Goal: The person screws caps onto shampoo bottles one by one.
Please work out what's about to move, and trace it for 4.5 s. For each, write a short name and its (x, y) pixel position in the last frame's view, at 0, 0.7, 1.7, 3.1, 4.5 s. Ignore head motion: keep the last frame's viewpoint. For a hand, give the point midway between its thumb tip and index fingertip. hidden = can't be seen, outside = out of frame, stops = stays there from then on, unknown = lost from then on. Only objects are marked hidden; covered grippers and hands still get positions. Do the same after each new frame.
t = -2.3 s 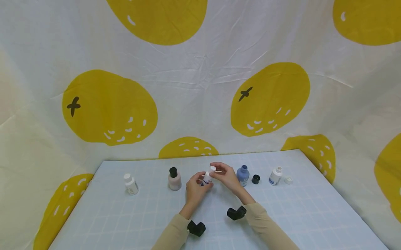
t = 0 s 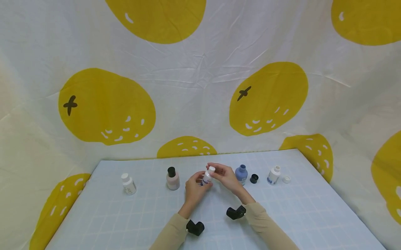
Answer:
left hand: (208, 179) (208, 179) (209, 178) (208, 178) (214, 196)
right hand: (208, 170) (209, 171) (209, 170) (206, 171) (224, 187)

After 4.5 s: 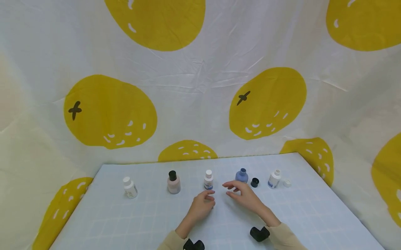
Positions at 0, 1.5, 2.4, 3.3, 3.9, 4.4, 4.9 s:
left hand: (214, 200) (237, 181) (243, 179) (242, 180) stops
right hand: (224, 191) (259, 182) (255, 183) (252, 182) stops

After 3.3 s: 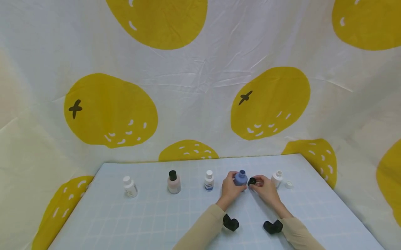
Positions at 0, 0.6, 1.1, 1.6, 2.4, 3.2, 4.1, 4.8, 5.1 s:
black bottle cap: (252, 181) (253, 182) (252, 182) (254, 180) (255, 177) (253, 174) (248, 172) stops
right hand: (253, 183) (254, 184) (253, 183) (254, 182) (255, 177) (254, 175) (249, 170) stops

